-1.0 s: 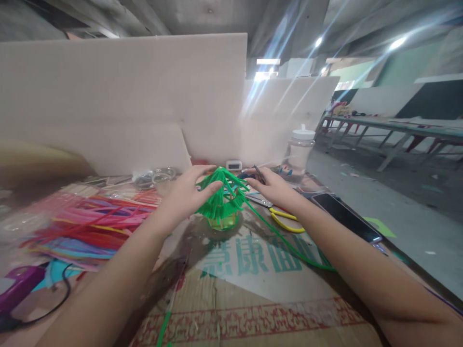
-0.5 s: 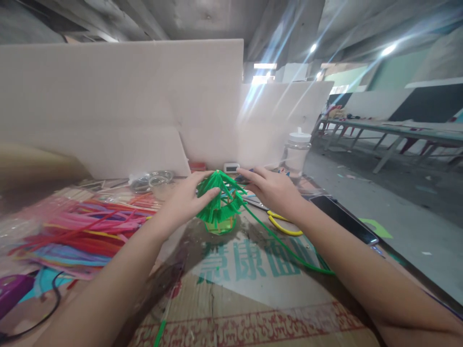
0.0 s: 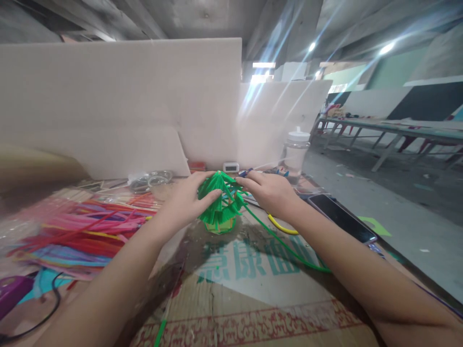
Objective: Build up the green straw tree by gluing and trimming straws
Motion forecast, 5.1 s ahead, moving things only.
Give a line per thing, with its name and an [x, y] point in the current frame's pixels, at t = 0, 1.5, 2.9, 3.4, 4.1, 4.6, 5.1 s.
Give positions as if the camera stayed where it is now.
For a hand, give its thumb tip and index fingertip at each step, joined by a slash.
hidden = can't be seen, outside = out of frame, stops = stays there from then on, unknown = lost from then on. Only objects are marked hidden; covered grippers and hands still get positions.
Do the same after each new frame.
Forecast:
green straw tree: [220, 202] [220, 209] [231, 219] [231, 219] [233, 220] [232, 221] [227, 213]
small dark snips: hidden [247, 197] [249, 190] [265, 173] [256, 188] [255, 192] [285, 158]
left hand: [220, 190]/[219, 175] [202, 188]/[211, 177] [223, 205]/[229, 185] [222, 207]/[228, 187] [224, 210]/[232, 188] [225, 210]/[232, 188] [219, 193]/[217, 179]
right hand: [249, 186]/[235, 179] [237, 207]/[239, 211] [240, 195]/[238, 195] [252, 175]/[250, 182] [242, 192]/[241, 193] [251, 196]/[244, 193] [276, 159]/[277, 163]

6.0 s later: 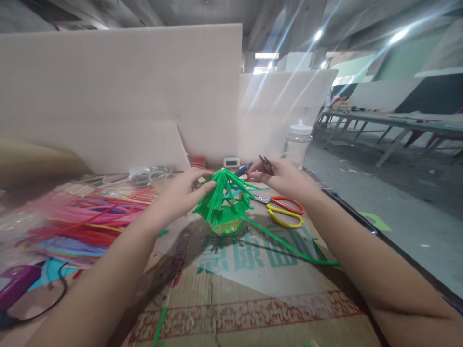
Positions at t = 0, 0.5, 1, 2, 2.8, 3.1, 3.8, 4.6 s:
small dark snips: [266, 166] [248, 187] [245, 200] [246, 174] hidden hidden hidden hidden
left hand: [217, 182]/[217, 176] [217, 183]/[217, 176] [218, 183]/[219, 177] [216, 182]/[221, 175] [222, 185]/[234, 177] stops
right hand: [250, 175]/[249, 177] [235, 192]/[235, 195] [246, 186]/[235, 186] [247, 180]/[236, 171] [253, 186]/[240, 181] [252, 187]/[245, 185] [254, 187]/[247, 187] [249, 194]/[244, 190]

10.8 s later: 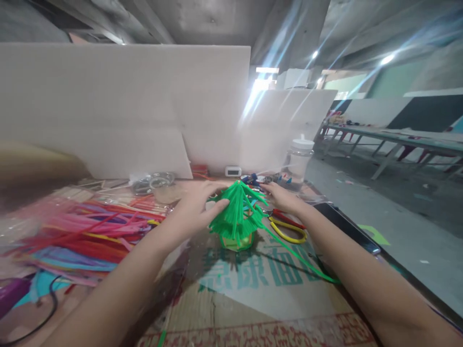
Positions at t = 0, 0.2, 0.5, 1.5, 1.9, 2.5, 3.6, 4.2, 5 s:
green straw tree: [237, 215] [236, 216] [235, 215] [220, 208] stops
long green straw: [297, 254] [297, 254] [297, 254] [251, 224] [282, 189] [274, 173] [295, 231] [297, 234] [268, 219]
left hand: [227, 200]/[233, 187] [229, 213]/[236, 190] [228, 214]/[233, 186] unknown

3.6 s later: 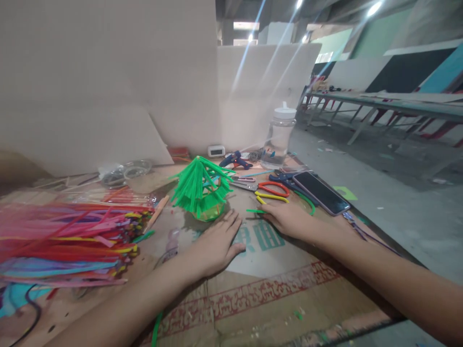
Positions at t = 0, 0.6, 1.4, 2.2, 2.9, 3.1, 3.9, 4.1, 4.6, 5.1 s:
green straw tree: [203, 189] [203, 189] [202, 191] [148, 164] [135, 157] [134, 155] [145, 160] [156, 166] [157, 165] [166, 174]
long green straw: [279, 203] [280, 204] [253, 195] [204, 190] [204, 190] [204, 190] [204, 190] [204, 190] [204, 190] [213, 183]
left hand: [244, 248]/[242, 219] [260, 232]/[265, 232] [206, 186]/[195, 158] [139, 157]/[120, 138] [127, 156]/[106, 130] [127, 154]/[106, 128] [137, 159]/[120, 132] [148, 163]/[135, 140] [151, 164]/[137, 140] [161, 168]/[152, 146]
right hand: [262, 215]/[258, 214] [267, 211]/[260, 204] [258, 197]/[254, 181] [195, 248]/[180, 238] [186, 222]/[177, 213] [198, 223]/[194, 241] [211, 230]/[201, 227] [217, 266]/[202, 257] [204, 273]/[196, 291] [218, 189]/[219, 184]

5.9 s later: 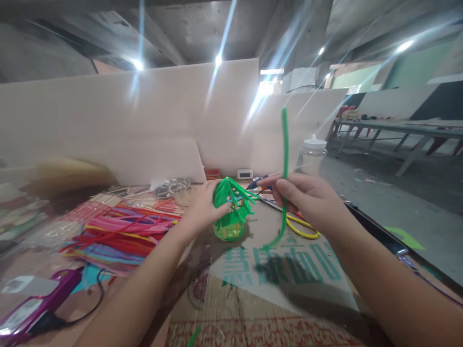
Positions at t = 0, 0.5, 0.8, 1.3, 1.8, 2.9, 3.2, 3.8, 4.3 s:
long green straw: [285, 188] [265, 232] [261, 230] [274, 255] [247, 264] [248, 266] [248, 266] [250, 264] [248, 259]
left hand: [231, 204]/[228, 183] [225, 193]/[224, 184] [222, 190]/[222, 185] [217, 183]/[219, 180] [225, 193]/[223, 199] [223, 190]/[219, 196] [224, 191]/[220, 197] stops
right hand: [271, 181]/[258, 188] [246, 201]/[241, 197] [244, 204]/[250, 210] [239, 207]/[247, 216] [230, 218]/[232, 222] [235, 213]/[237, 218] [242, 221]/[236, 211] [236, 215]/[234, 215] [236, 217]/[237, 218]

